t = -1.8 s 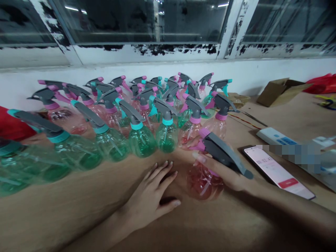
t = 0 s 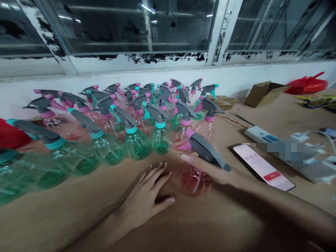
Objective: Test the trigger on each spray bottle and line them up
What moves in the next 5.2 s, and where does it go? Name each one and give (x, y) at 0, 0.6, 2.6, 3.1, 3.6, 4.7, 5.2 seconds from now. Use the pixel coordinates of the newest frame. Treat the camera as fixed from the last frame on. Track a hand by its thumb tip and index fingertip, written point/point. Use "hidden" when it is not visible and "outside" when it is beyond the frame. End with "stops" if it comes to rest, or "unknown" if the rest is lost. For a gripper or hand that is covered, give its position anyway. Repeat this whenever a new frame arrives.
pink spray bottle: (197, 170) (197, 170) (221, 123) (222, 126) stops
left hand: (173, 200)/(170, 174) (173, 198)/(170, 173) (201, 179)/(204, 167) (200, 179)/(203, 168) (189, 187)/(194, 175) outside outside
right hand: (183, 159)/(178, 148) (188, 170)/(188, 167) (226, 120)/(224, 112) (236, 132)/(240, 117) (230, 135)/(230, 126) outside/(44, 247) outside

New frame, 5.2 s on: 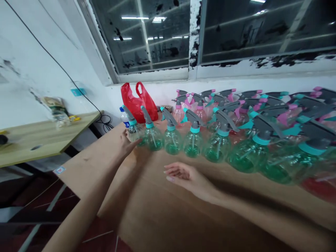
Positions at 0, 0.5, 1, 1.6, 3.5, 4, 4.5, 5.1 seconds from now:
green spray bottle: (135, 133) (154, 150) (224, 209) outside hidden hidden hidden hidden
right hand: (169, 181)/(165, 170) (163, 182)/(160, 171) (206, 208)/(207, 163) (323, 189)/(325, 172) unknown

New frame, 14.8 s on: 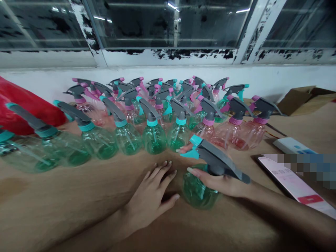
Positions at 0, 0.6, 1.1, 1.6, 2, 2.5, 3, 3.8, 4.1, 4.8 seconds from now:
green spray bottle: (203, 180) (205, 180) (203, 176) (203, 177) (203, 176) (181, 187) (19, 249) outside outside outside
green spray bottle: (23, 150) (23, 150) (23, 150) (23, 150) (23, 150) (23, 150) (23, 150) (22, 161) (26, 160) (11, 190)
left hand: (177, 195)/(176, 172) (177, 195)/(177, 172) (177, 195)/(177, 172) (177, 195)/(176, 172) (176, 195)/(176, 173) (170, 207)/(166, 172) (47, 251)/(44, 221) outside outside outside
right hand: (190, 169)/(183, 153) (201, 169)/(193, 162) (195, 162)/(185, 148) (194, 162)/(185, 149) (194, 162)/(186, 150) (168, 173)/(162, 154) outside outside outside outside

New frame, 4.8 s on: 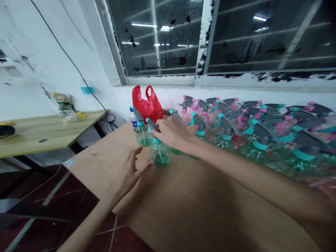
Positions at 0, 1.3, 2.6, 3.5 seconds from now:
green spray bottle: (160, 149) (300, 212) (321, 220) (325, 218)
left hand: (151, 161)/(144, 149) outside/(296, 200) (285, 240)/(272, 197) (256, 191)/(256, 178)
right hand: (154, 130)/(159, 132) (330, 201)/(308, 170) (329, 193)/(326, 198) (335, 200)/(322, 179)

